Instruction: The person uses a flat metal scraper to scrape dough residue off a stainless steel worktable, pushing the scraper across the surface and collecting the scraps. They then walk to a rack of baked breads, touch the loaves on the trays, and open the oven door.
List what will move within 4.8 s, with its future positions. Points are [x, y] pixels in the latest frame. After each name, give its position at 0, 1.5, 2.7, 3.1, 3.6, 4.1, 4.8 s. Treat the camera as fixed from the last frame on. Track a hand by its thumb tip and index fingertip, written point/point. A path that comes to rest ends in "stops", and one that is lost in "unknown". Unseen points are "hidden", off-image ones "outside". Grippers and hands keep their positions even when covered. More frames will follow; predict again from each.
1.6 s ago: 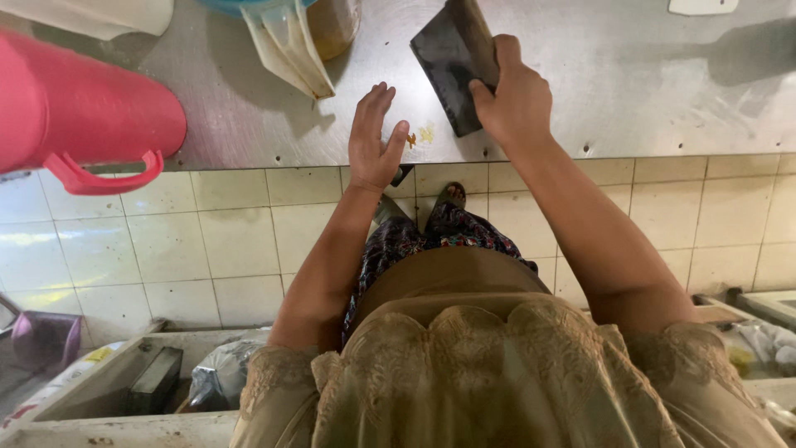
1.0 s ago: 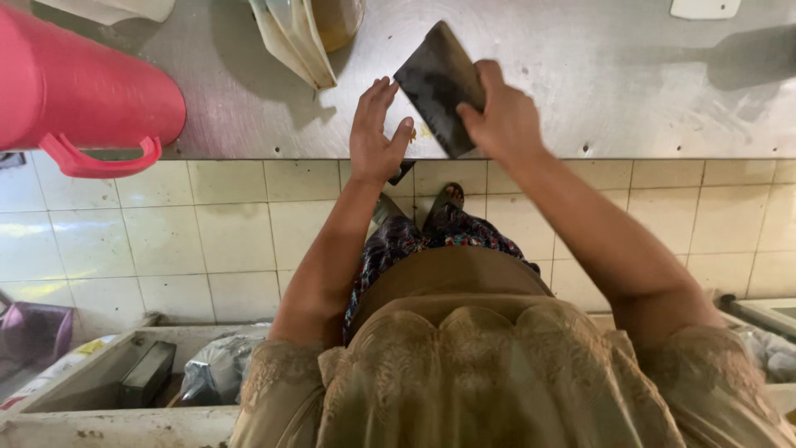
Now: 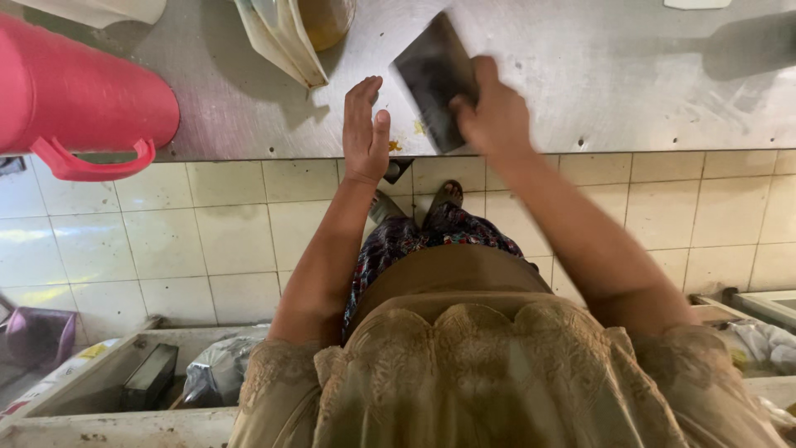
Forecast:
flat metal dough scraper: [439, 82] [429, 80] [407, 110] [429, 111] [478, 84] [429, 88] [401, 126]
yellow dough scraps: [394, 146] hidden [384, 150] [406, 142] [402, 165] [399, 182] [397, 172]
left hand: [380, 111]/[378, 78] [399, 118]/[386, 84] [388, 152]/[393, 126] [379, 147]/[370, 115] [415, 122]/[410, 111] [355, 167]/[360, 160] [346, 156]/[357, 147]
right hand: [462, 91]/[481, 54] [463, 99]/[475, 64] [423, 134]/[441, 104] [447, 129]/[465, 107] [495, 107]/[521, 77] [454, 104]/[455, 54] [434, 124]/[424, 82]

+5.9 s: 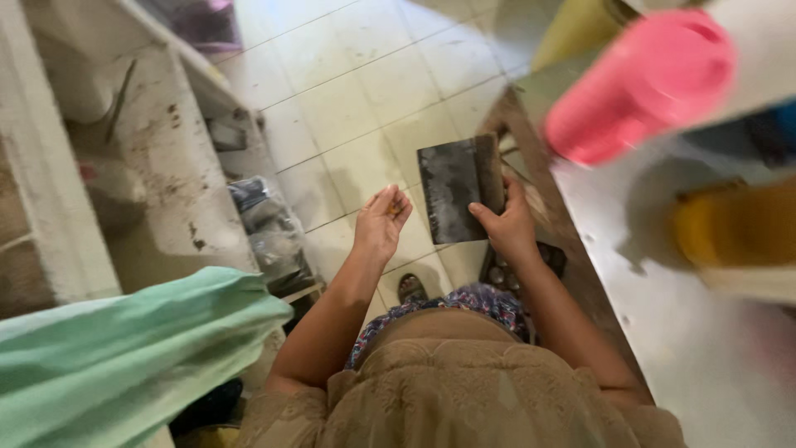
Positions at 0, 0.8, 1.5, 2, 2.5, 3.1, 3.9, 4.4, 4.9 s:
flat metal dough scraper: [460, 189] outside outside outside outside outside [474, 243] [563, 218] [575, 205]
left hand: [390, 189]/[394, 190] [233, 11]/[237, 6] outside outside outside outside [479, 223]/[478, 237] [541, 207]/[541, 200] [538, 271]/[562, 260]
right hand: [474, 205]/[494, 175] outside outside outside outside outside [395, 230]/[387, 234] [481, 393]/[478, 396] [564, 443]/[559, 443]

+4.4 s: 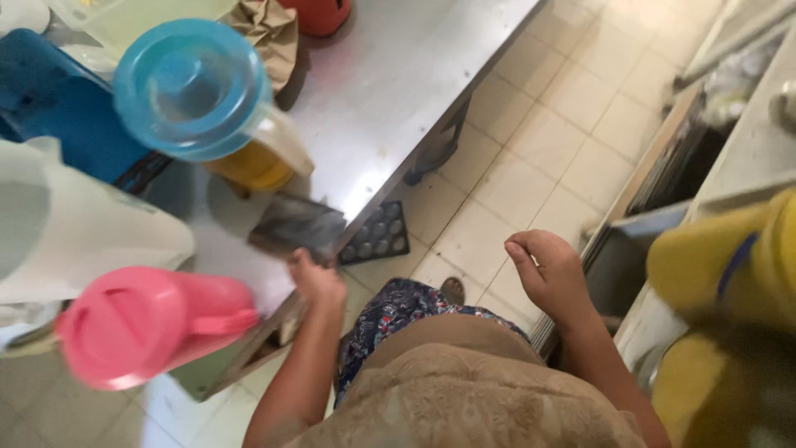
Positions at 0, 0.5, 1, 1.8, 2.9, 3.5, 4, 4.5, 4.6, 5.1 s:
flat metal dough scraper: [298, 228] [280, 239] [280, 239] hidden hidden hidden hidden hidden hidden hidden
left hand: [298, 252]/[292, 252] [362, 237]/[340, 221] outside outside outside outside outside outside outside outside
right hand: [510, 246]/[513, 244] [503, 149]/[505, 151] outside outside outside outside outside outside outside outside

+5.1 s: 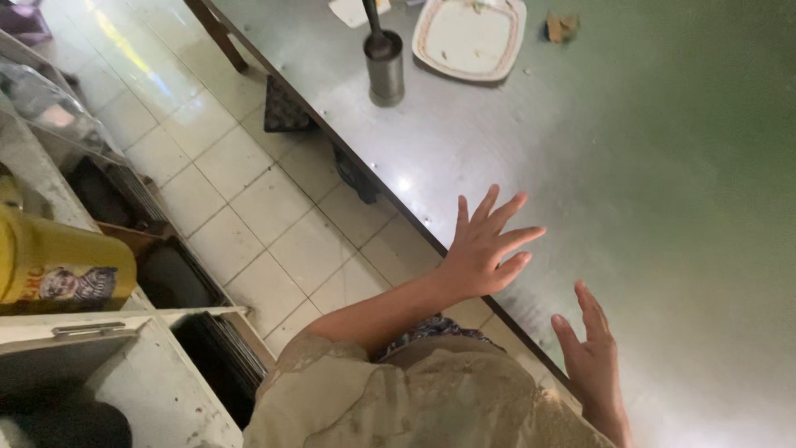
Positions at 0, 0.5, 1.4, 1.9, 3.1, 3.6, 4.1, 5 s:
left hand: [527, 259]/[540, 232] [483, 255]/[494, 233] outside outside outside outside outside outside
right hand: [558, 317]/[580, 284] [512, 281]/[533, 247] outside outside outside outside outside unknown

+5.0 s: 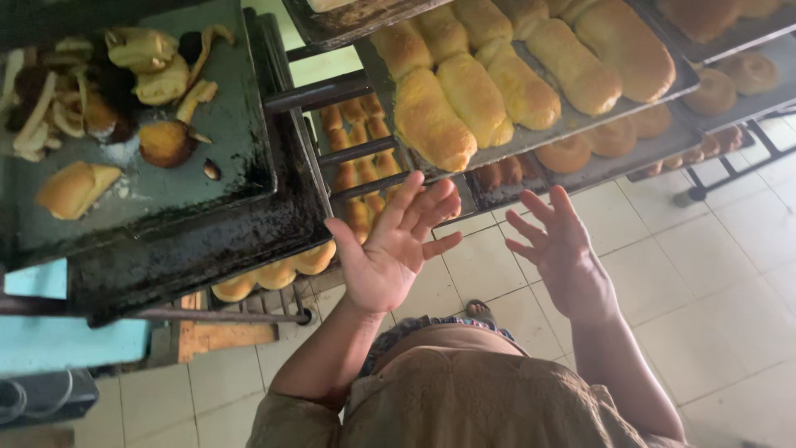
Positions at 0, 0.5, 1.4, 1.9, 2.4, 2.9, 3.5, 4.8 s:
left hand: [326, 228]/[416, 184] [447, 218]/[421, 186] [447, 201]/[433, 177] [460, 204]/[445, 179] [506, 190]/[482, 155] [559, 160]/[548, 115] [539, 176]/[527, 136] [552, 220]/[543, 206]
right hand: [576, 251]/[556, 189] [658, 124]/[550, 125] [617, 136]/[647, 89] [628, 135]/[646, 97] [600, 153]/[637, 84] [578, 159]/[592, 97] [671, 71]/outside [695, 149]/[722, 129]

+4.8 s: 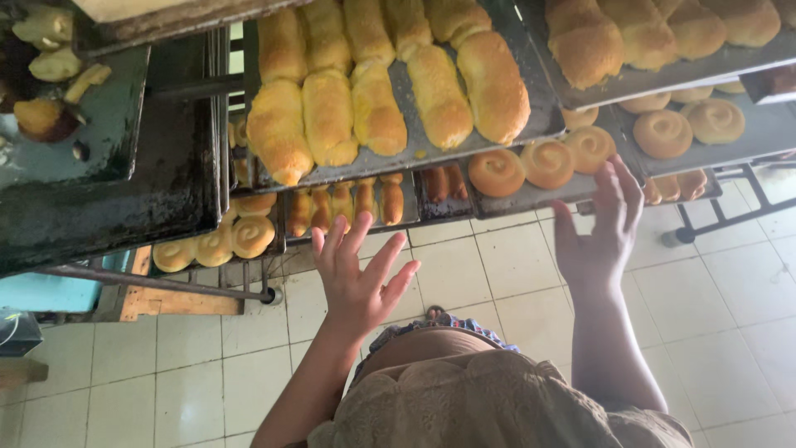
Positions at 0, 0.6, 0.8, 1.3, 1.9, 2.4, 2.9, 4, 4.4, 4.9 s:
left hand: [411, 262]/[398, 248] [393, 326]/[374, 289] [419, 320]/[399, 280] [498, 220]/[477, 188] [492, 224]/[472, 190] [526, 225]/[520, 187] [565, 241]/[575, 206] [604, 235]/[601, 200] [636, 221]/[637, 199] [637, 187]/[621, 153]
right hand: [569, 212]/[589, 197] [463, 285]/[499, 222] [467, 284]/[489, 224] [517, 216]/[528, 175] [514, 218]/[519, 178] [538, 205]/[551, 168] [587, 247]/[594, 215] [634, 215]/[640, 176] [658, 218]/[659, 185] [660, 172]/[676, 135]

